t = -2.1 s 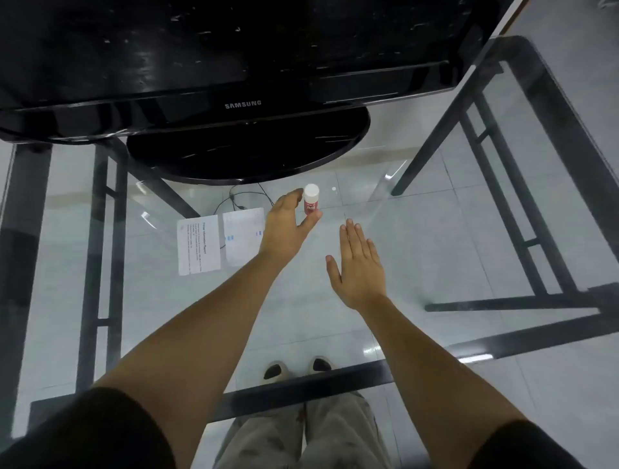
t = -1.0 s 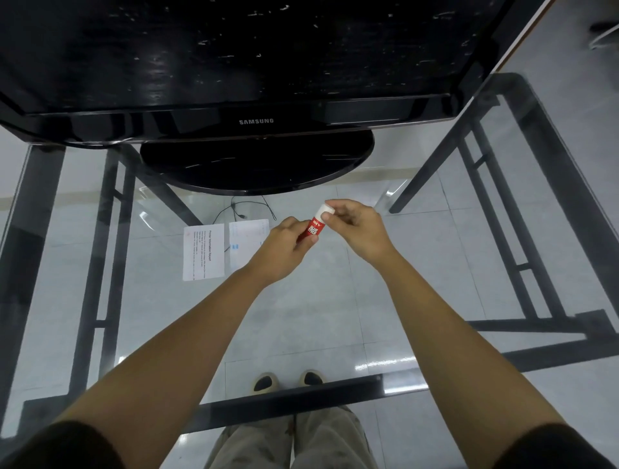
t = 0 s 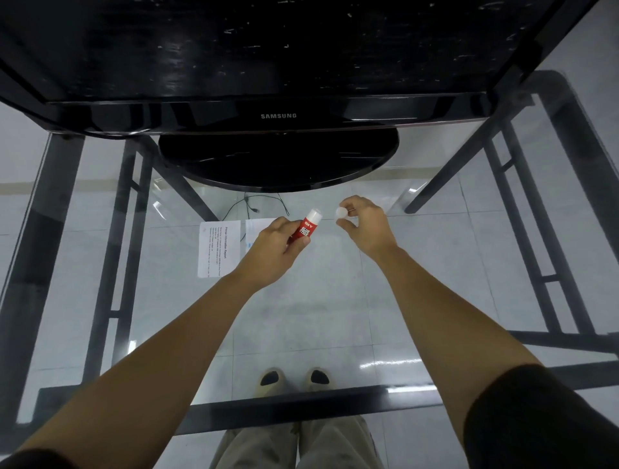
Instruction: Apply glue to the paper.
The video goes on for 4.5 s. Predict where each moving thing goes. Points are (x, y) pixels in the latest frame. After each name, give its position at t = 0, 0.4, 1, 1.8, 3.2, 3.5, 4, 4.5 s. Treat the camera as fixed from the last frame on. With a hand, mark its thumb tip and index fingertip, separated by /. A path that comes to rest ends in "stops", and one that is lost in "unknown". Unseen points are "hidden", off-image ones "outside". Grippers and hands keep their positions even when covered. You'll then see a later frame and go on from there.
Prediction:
red and white glue stick: (305, 229) (301, 216) (308, 219) (326, 239) (287, 251) (286, 256) (286, 265) (283, 264)
left hand: (307, 236)/(303, 224) (304, 223)/(301, 204) (307, 232)/(280, 233) (301, 255)/(298, 257) (252, 259)/(272, 260) (265, 279)/(265, 267) (269, 290)/(258, 293) (260, 284)/(259, 285)
right hand: (339, 221)/(343, 205) (344, 207)/(351, 190) (316, 206)/(309, 213) (340, 219)/(324, 223) (298, 234)/(286, 244) (298, 238)/(288, 241) (297, 245)/(286, 256) (292, 247)/(281, 259)

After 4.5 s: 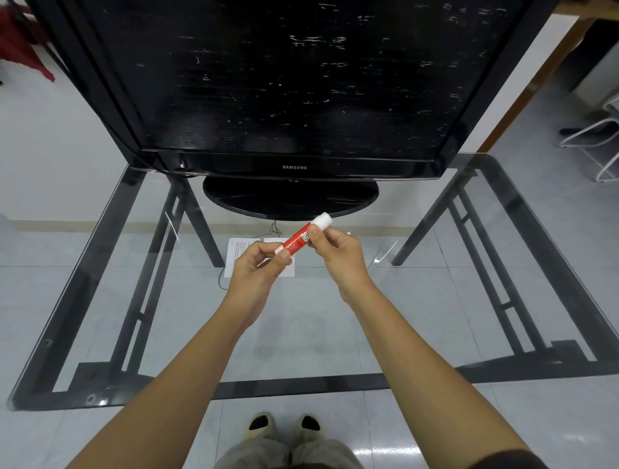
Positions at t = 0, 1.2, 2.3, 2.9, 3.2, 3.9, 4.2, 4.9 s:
red and white glue stick: (302, 237) (246, 227) (265, 266) (266, 278) (263, 267) (282, 284) (280, 277) (277, 266)
white paper with blue marks: (280, 260) (279, 257) (296, 284) stops
left hand: (286, 250)/(285, 250) (239, 237)/(237, 235) (256, 273)/(255, 270) (256, 273)/(256, 266) (270, 269)/(261, 257) (289, 294)/(288, 282) (287, 288)/(285, 279) (286, 278)/(284, 269)
right hand: (308, 225)/(301, 234) (278, 267)/(298, 250) (309, 297)/(303, 283) (309, 295)/(307, 280) stops

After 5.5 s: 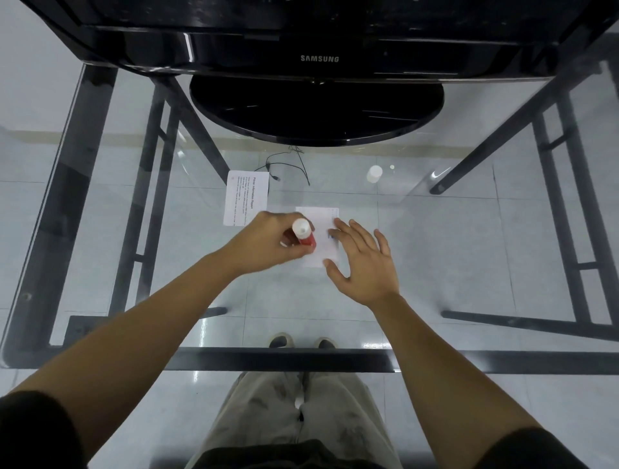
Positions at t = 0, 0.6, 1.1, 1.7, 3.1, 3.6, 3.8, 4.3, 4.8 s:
red and white glue stick: (305, 234) (309, 224) (308, 202) (322, 196) (325, 197) (306, 219) (315, 244) (314, 227) (326, 236)
left hand: (311, 250)/(311, 235) (314, 234)/(311, 220) (316, 216)/(310, 205) (329, 211)/(322, 199) (332, 212)/(326, 198) (314, 235)/(312, 221) (317, 256)/(318, 242) (321, 242)/(317, 230) (329, 246)/(327, 236)

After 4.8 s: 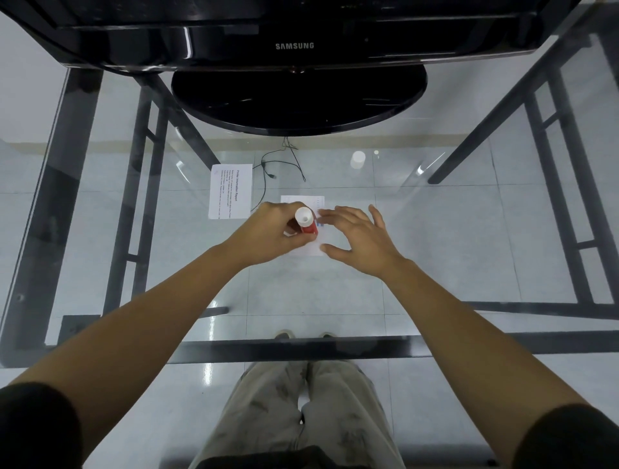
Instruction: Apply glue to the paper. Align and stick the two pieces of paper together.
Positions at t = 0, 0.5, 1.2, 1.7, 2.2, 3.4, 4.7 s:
red and white glue stick: (308, 222) (304, 214) (271, 228) (313, 162) (336, 144) stops
left hand: (312, 233)/(310, 223) (312, 227)/(309, 216) (279, 226)/(267, 226) (319, 165)/(306, 157) (341, 158)/(334, 142) (227, 212)/(215, 192) (228, 214)/(214, 184)
right hand: (321, 243)/(318, 218) (321, 244)/(318, 217) (319, 245)/(318, 218) (350, 206)/(366, 179) (350, 211)/(374, 184) (296, 245)/(321, 220) (296, 241)/(313, 218)

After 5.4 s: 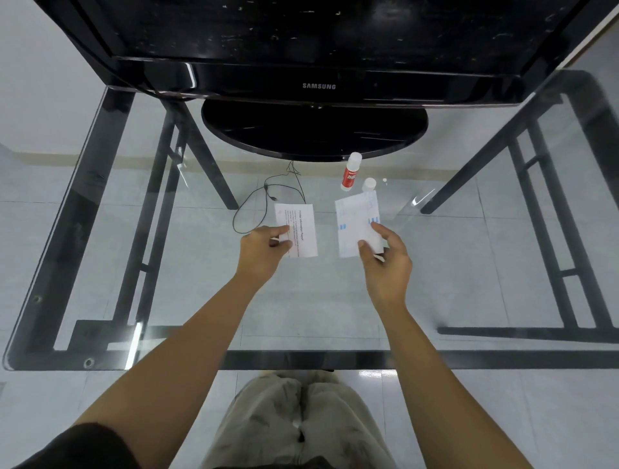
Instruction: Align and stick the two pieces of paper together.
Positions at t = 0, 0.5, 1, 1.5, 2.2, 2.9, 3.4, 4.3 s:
white paper with blue marks: (359, 224) (374, 218) (360, 211) (335, 219) (317, 248) (315, 237) stops
white paper with black printed text: (296, 230) (312, 236) (314, 238) (313, 237) (313, 237) hidden hidden hidden
left hand: (286, 243)/(286, 227) (300, 248)/(300, 231) (302, 245)/(300, 228) (323, 198)/(320, 209) (301, 235)/(303, 239) (293, 223)/(295, 229) (295, 223)/(292, 217) (294, 222)/(291, 225)
right hand: (364, 243)/(374, 226) (380, 238)/(388, 227) (366, 235)/(369, 222) (341, 241)/(341, 223) (336, 232)/(336, 230) (335, 223)/(337, 221) stops

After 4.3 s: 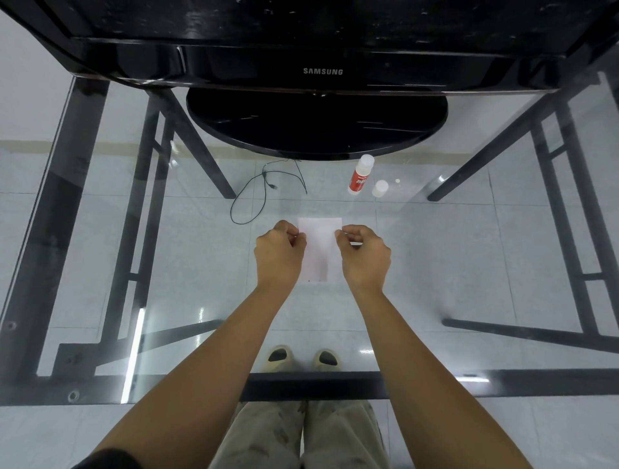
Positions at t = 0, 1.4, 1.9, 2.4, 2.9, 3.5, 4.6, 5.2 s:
left hand: (297, 233)/(293, 235) (295, 236)/(294, 217) (298, 259)/(292, 228) (304, 258)/(293, 225) (294, 304)/(304, 275) (293, 308)/(310, 276) (296, 277)/(303, 248) (301, 298)/(305, 264)
right hand: (342, 229)/(343, 228) (340, 231)/(346, 221) (328, 252)/(329, 220) stops

